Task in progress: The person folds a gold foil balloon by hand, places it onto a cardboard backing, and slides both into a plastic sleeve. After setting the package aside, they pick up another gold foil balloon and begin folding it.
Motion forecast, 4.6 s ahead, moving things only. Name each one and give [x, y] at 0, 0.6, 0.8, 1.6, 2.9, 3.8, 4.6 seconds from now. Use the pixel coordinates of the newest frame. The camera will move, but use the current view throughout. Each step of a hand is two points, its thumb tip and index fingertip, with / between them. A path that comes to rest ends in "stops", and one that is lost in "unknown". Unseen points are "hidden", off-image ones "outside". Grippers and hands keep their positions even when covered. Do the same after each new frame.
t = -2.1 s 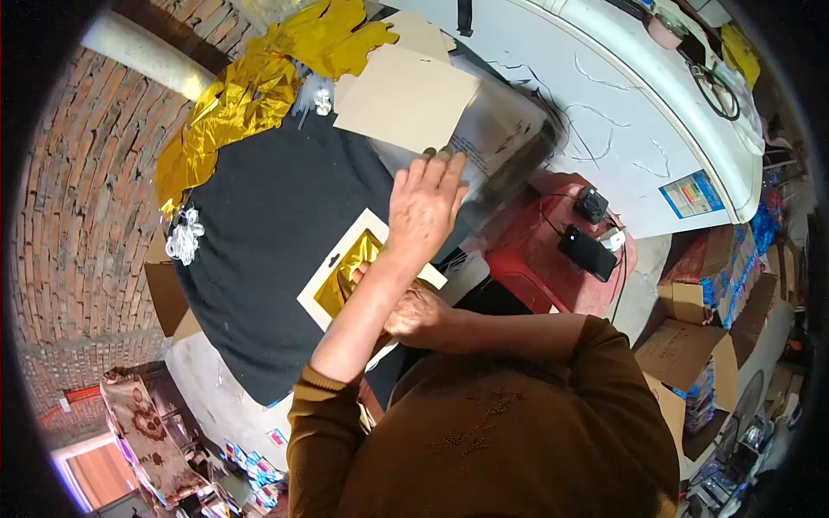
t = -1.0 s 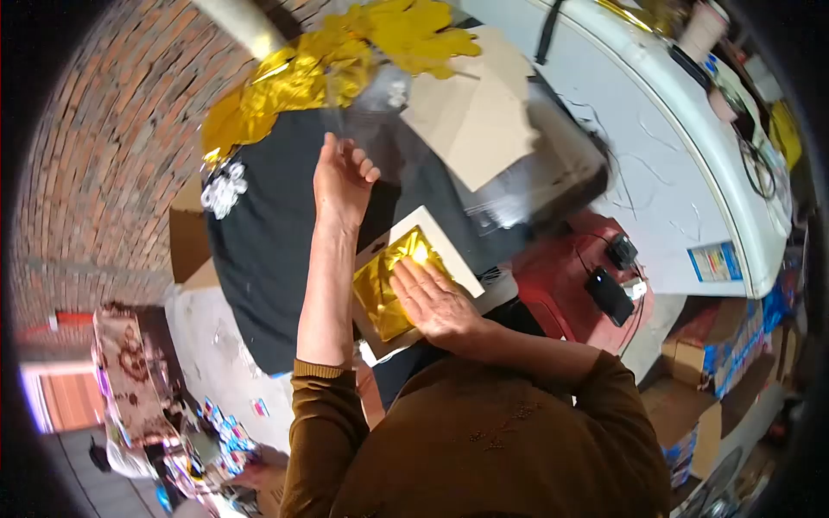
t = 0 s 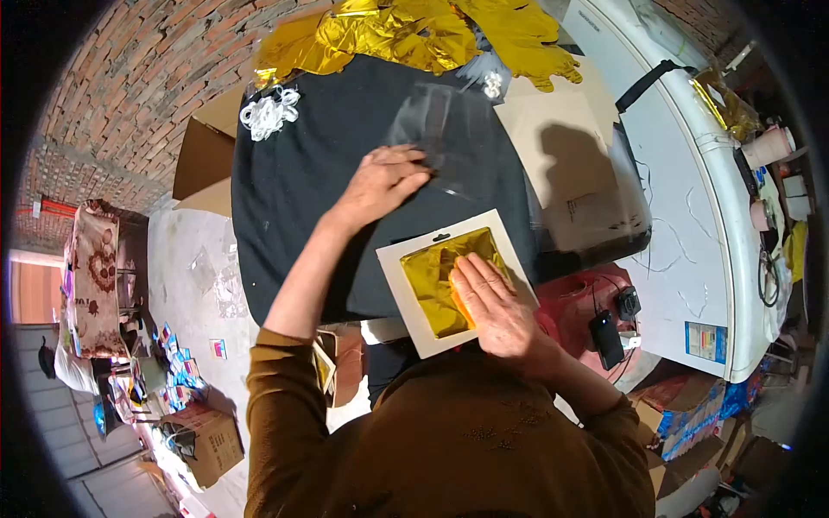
cardboard backing with folded gold foil balloon: [456, 281] [505, 219] [564, 196] [499, 261] [449, 283] [438, 292] [437, 284]
clear plastic sleeve: [438, 136] [389, 163] [429, 218] [377, 251] [348, 234] [354, 240] [348, 252]
left hand: [422, 182]/[424, 170] [430, 194]/[416, 164] [424, 264]/[426, 247] [384, 283]/[424, 249] [393, 251]/[382, 230] [384, 256]/[379, 250] [381, 297]/[375, 295]
right hand: [468, 306]/[458, 272] [515, 274]/[516, 237] [556, 255]/[566, 217] [525, 276]/[505, 245] [479, 289]/[449, 276] [463, 297]/[439, 282] [461, 292]/[437, 275]

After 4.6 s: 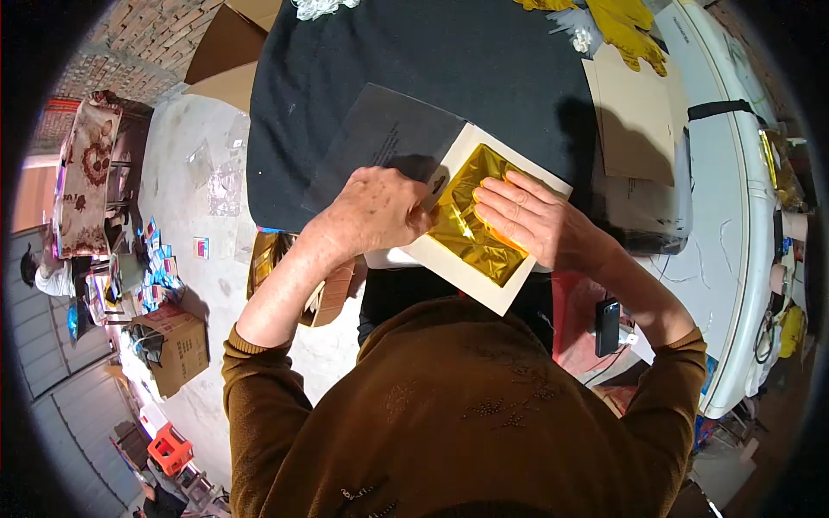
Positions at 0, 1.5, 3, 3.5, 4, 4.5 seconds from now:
cardboard backing with folded gold foil balloon: [482, 215] [422, 160] [383, 111] [386, 114] [418, 134] [427, 169]
clear plastic sleeve: [386, 153] [360, 110] [365, 77] [367, 77] [408, 87] [420, 127]
left hand: [411, 214]/[403, 209] [378, 159]/[369, 136] [366, 144]/[375, 135] [350, 155]/[364, 147] [373, 181]/[381, 171] [384, 210]/[392, 202]
right hand: [506, 232]/[485, 205] [445, 180]/[422, 149] [402, 138]/[388, 100] [466, 177]/[484, 108] [494, 201]/[487, 160] [494, 229]/[487, 202]

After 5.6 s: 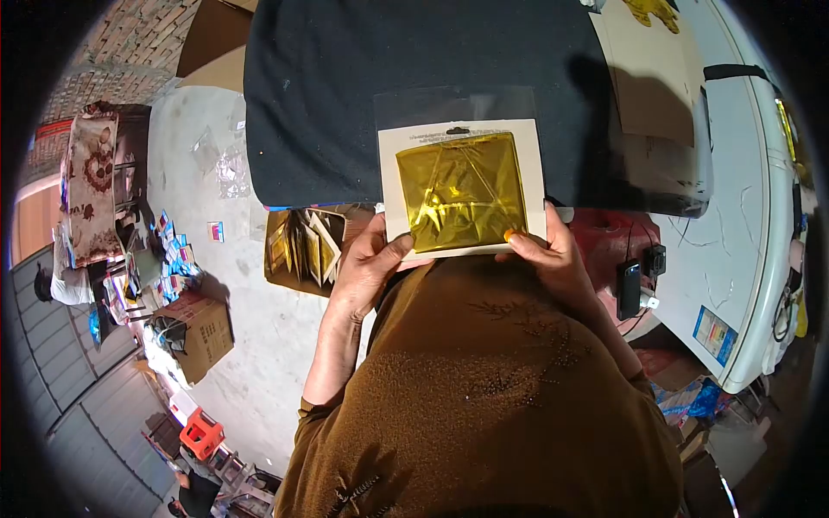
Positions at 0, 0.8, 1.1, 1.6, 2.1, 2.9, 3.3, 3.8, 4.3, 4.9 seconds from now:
cardboard backing with folded gold foil balloon: [461, 190] [460, 190] [459, 185] [466, 174] [465, 157] [469, 162] [469, 160] [469, 162] [465, 173] [459, 164]
clear plastic sleeve: [459, 171] [457, 175] [457, 175] [465, 167] [465, 152] [468, 157] [469, 155] [468, 156] [464, 168] [459, 164]
left hand: [407, 234]/[411, 212] [407, 245]/[417, 238] [406, 237]/[413, 247] [414, 226]/[427, 219] [421, 225]/[432, 213] [421, 219]/[437, 221] [417, 218]/[436, 223] [425, 230]/[435, 220] [414, 246]/[425, 230] [412, 235]/[426, 228]
right hand: [514, 233]/[509, 207] [521, 240]/[511, 227] [520, 238]/[515, 229] [495, 235]/[509, 209] [438, 223]/[443, 201] [536, 227]/[553, 208] [525, 213]/[554, 183] [548, 228]/[568, 201] [534, 237]/[518, 223] [528, 225]/[513, 225]

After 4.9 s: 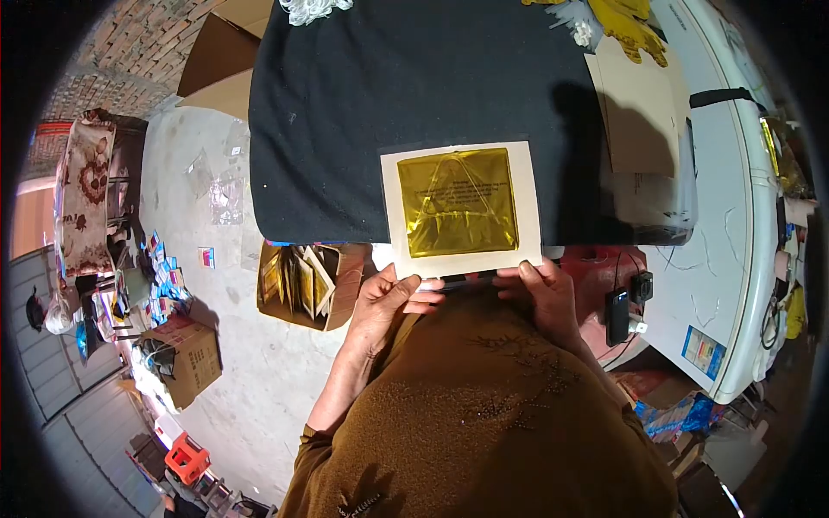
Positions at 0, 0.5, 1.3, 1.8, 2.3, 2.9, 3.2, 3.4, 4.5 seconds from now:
cardboard backing with folded gold foil balloon: [459, 206] [452, 189] [434, 108] stops
clear plastic sleeve: [459, 206] [452, 192] [436, 111] stops
thin clear plastic straw: hidden hidden hidden hidden hidden [519, 153] [521, 151] [527, 155] [508, 118]
thin adhesive liner strip: hidden [465, 272] [471, 214] [474, 175] stops
left hand: [413, 275]/[426, 267] [404, 253]/[418, 260] [445, 151]/[423, 93] [491, 136]/[477, 85] [497, 146]/[471, 79] [497, 162]/[477, 85] [495, 153]/[476, 84] [493, 150]/[476, 86] [478, 127]/[473, 89]
right hand: [523, 264]/[509, 263] [522, 242]/[519, 265] [511, 146]/[530, 147] [540, 125]/[552, 131] [558, 31]/[553, 24] [537, 181]/[537, 167] [537, 179]/[537, 166] [535, 181]/[536, 171] [529, 153]/[527, 133]

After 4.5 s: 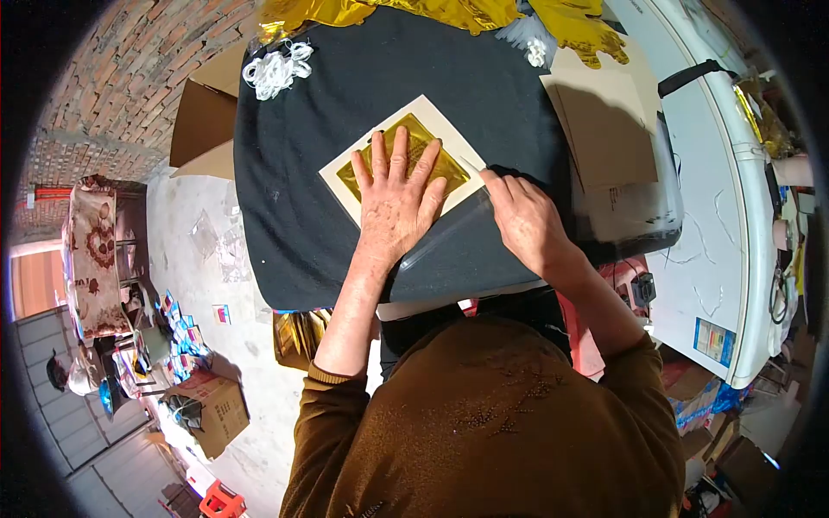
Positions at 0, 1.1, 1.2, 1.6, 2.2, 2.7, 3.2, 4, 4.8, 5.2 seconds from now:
cardboard backing with folded gold foil balloon: [403, 170] [401, 168] [400, 168] [399, 166] [400, 165] [402, 167] [401, 169] [412, 177] [415, 186] [414, 187]
clear plastic sleeve: [407, 176] [405, 174] [404, 174] [403, 173] [404, 171] [406, 174] [405, 176] [415, 183] [417, 194] [417, 194]
thin clear plastic straw: [471, 167] [460, 167] [461, 165] [460, 158] [450, 152] [450, 149] hidden hidden hidden hidden
thin adhesive liner strip: [446, 233] [446, 233] [446, 233] [446, 233] [446, 233] [446, 233] [446, 233] [446, 233] [447, 253] [444, 255]
right hand: [497, 197]/[491, 178] [473, 191]/[490, 185] [475, 190]/[486, 173] [487, 184]/[477, 164] [484, 182]/[462, 159] [482, 182]/[464, 158] [486, 185]/[469, 163] [524, 223]/[519, 224] [510, 241]/[510, 236] [503, 245]/[505, 233]

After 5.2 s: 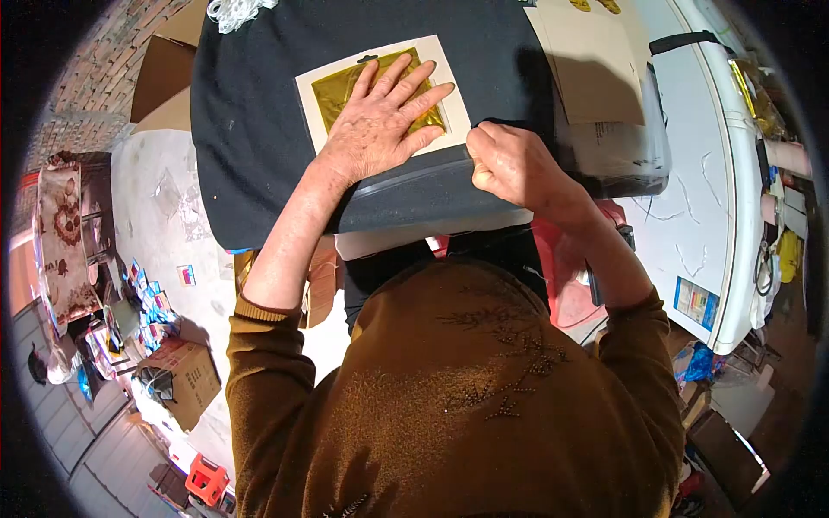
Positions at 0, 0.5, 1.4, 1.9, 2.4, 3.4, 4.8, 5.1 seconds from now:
cardboard backing with folded gold foil balloon: [381, 105] [380, 106] [394, 147] [393, 141] [394, 147] [393, 146] [351, 186] [325, 202]
clear plastic sleeve: [383, 111] [382, 113] [396, 152] [393, 144] [394, 147] [393, 146] [351, 186] [325, 202]
thin adhesive liner strip: [412, 176] [366, 197] hidden hidden hidden hidden hidden hidden
right hand: [479, 168]/[482, 154] [408, 296]/[411, 300] [490, 218]/[489, 207] [480, 184]/[488, 182] [477, 174]/[487, 175] [482, 171]/[486, 163] [440, 224]/[445, 194] [406, 239]/[404, 235]

